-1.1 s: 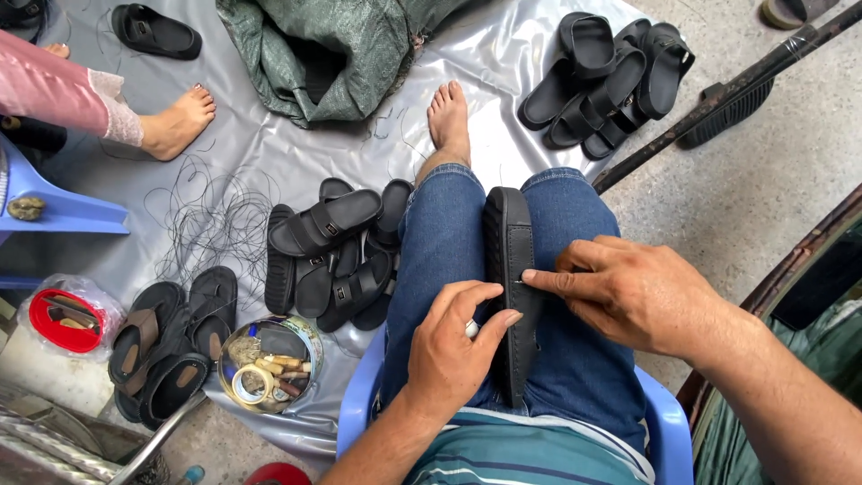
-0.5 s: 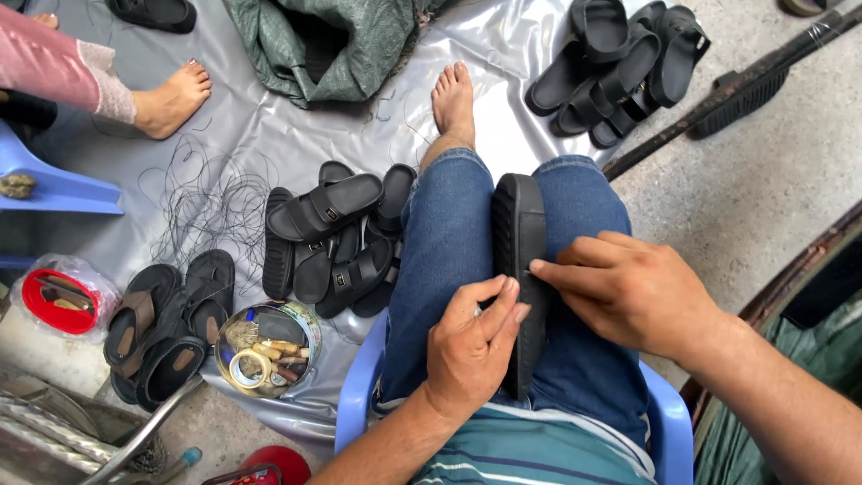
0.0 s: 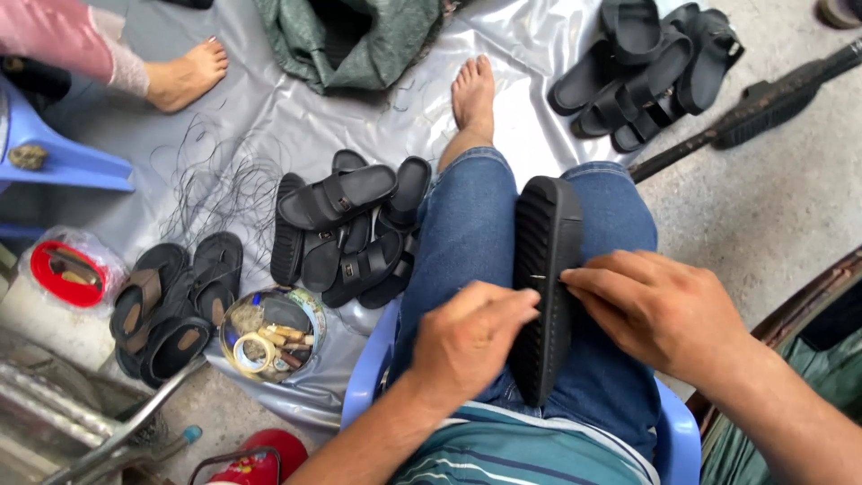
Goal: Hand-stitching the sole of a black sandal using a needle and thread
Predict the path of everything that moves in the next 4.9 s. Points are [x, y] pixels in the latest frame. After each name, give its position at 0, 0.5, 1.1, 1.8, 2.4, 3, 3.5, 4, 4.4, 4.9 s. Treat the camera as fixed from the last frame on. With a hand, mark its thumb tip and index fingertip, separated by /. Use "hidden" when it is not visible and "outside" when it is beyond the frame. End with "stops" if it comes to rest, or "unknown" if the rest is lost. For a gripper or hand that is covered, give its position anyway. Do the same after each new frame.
metal stitching needle: [540, 276] [540, 278] [564, 284] [596, 292] [632, 270] [602, 265] [617, 274] [554, 273] stops
black stitching thread: hidden [526, 284] [592, 278] [592, 290] [592, 302] [547, 288] [517, 279] hidden hidden hidden
left hand: [528, 316]/[531, 294] [518, 287]/[523, 266] [571, 307]/[574, 269] [554, 301]/[554, 297] [509, 326]/[527, 290] [539, 343]/[531, 267] [357, 232]/[370, 257] [544, 311]/[532, 278] [543, 310]/[533, 277] [543, 310]/[542, 284]
right hand: [579, 293]/[568, 277] [588, 306]/[561, 274] [666, 320]/[616, 261] [586, 305]/[584, 309] [630, 298]/[627, 239] [575, 268]/[570, 260] [645, 318]/[611, 275] [606, 298]/[561, 267] [605, 301]/[559, 267] [589, 296]/[561, 267]

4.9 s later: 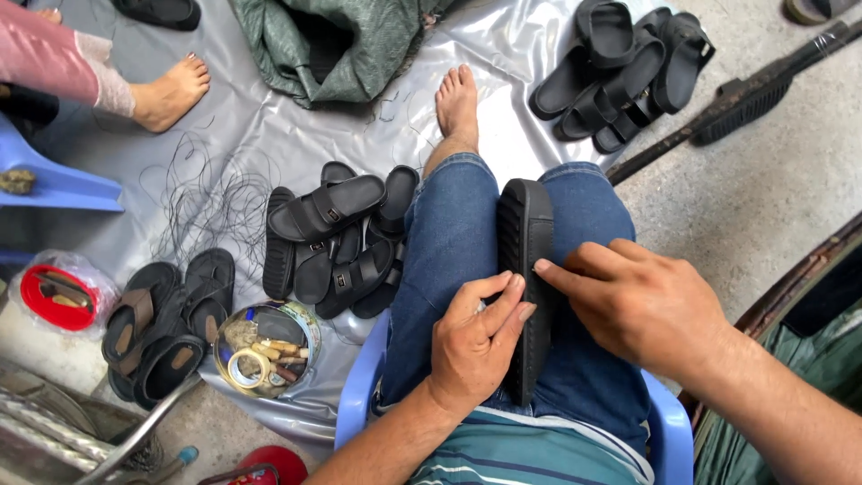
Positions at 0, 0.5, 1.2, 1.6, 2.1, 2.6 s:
metal stitching needle: [529, 268] [523, 267] [509, 268] [532, 282] [565, 300] [602, 321]
black stitching thread: hidden [515, 274] [497, 272] [528, 271] [567, 271] hidden
left hand: [526, 305]/[523, 279] [532, 304]/[530, 277] [486, 272]/[481, 257] [489, 301]/[538, 253] [539, 287]/[546, 273] [538, 296]/[539, 292]
right hand: [570, 288]/[541, 261] [567, 278]/[550, 260] [559, 293]/[533, 268] [594, 314]/[549, 263] [642, 308]/[589, 259] [567, 317]/[565, 329]

